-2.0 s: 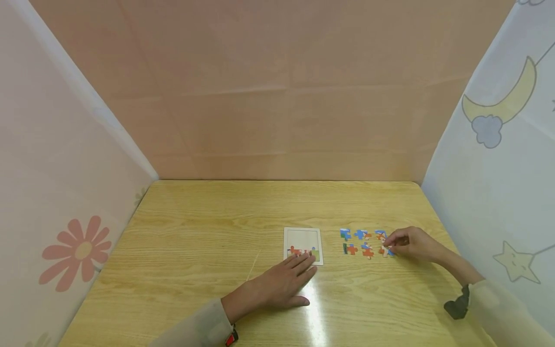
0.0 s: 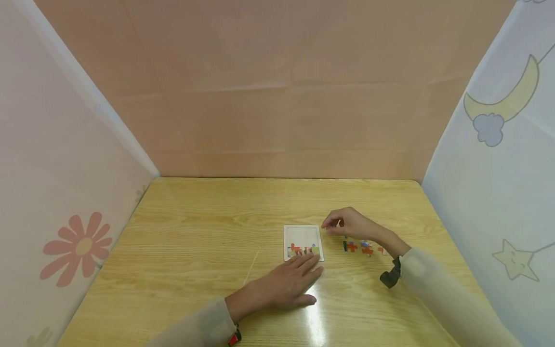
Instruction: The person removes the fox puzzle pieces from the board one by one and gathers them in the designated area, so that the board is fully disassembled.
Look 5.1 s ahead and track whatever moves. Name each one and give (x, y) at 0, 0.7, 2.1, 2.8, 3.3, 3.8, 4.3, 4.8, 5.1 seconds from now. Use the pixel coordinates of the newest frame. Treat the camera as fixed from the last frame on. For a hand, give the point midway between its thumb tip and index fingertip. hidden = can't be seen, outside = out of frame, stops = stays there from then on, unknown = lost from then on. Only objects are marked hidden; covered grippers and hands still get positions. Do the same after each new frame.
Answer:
right hand: (331, 232) (309, 236) (299, 247) (298, 249) (297, 248) (298, 249) (298, 249) (299, 245) (302, 243)

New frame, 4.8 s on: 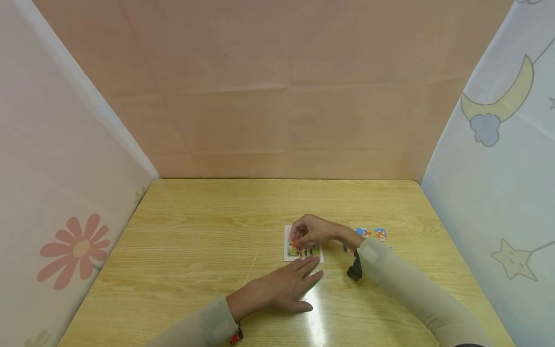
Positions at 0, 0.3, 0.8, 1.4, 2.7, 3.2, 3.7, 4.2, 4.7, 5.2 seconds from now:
orange and green corner puzzle piece: (294, 249) (297, 246) (310, 243) (328, 247) (350, 261) stops
right hand: (299, 246) (302, 244) (315, 240) (335, 244) (356, 261) (357, 261) (356, 258) (341, 247) (321, 242) (309, 243)

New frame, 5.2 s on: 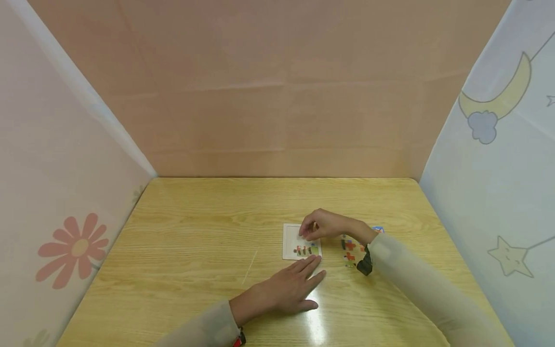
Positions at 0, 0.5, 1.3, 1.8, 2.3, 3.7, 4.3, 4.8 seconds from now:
green edge puzzle piece with fox legs: (303, 251) (303, 251) (303, 250) (303, 251) (303, 250) (312, 244) (324, 245) (338, 249)
right hand: (308, 241) (304, 247) (304, 250) (304, 249) (305, 249) (314, 242) (329, 243) (343, 247)

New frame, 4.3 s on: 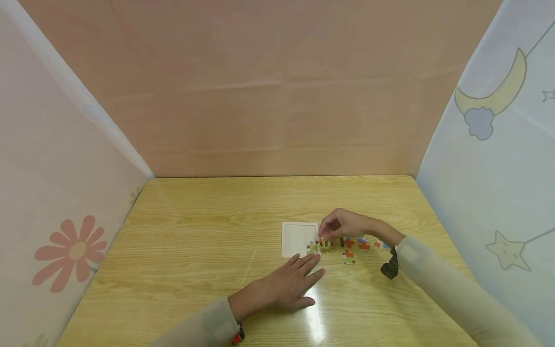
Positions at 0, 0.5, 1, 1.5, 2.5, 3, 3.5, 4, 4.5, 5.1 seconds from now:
green edge puzzle piece with fox legs: (323, 243) (337, 247) (351, 252) (362, 257) (367, 260) stops
right hand: (328, 241) (342, 245) (359, 250) (369, 255) (374, 257) (358, 252) (341, 247) (329, 243) (323, 242) (320, 246)

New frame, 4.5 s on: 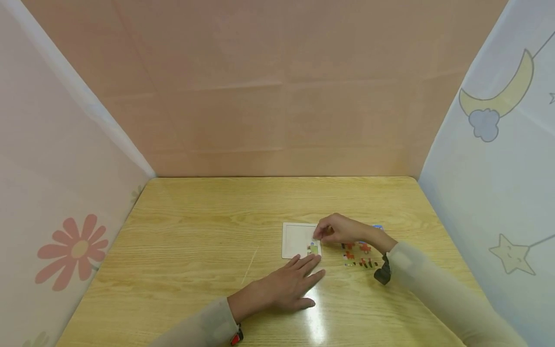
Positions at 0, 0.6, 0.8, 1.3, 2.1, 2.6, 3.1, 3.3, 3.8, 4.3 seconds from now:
green corner puzzle piece with blue tab: (313, 249) (313, 249) (313, 249) (314, 249) (313, 250) (314, 250) (320, 246) (325, 244) (339, 246) (359, 252)
right hand: (323, 244) (320, 247) (320, 247) (319, 248) (319, 248) (319, 247) (326, 241) (329, 240) (345, 242) (364, 248)

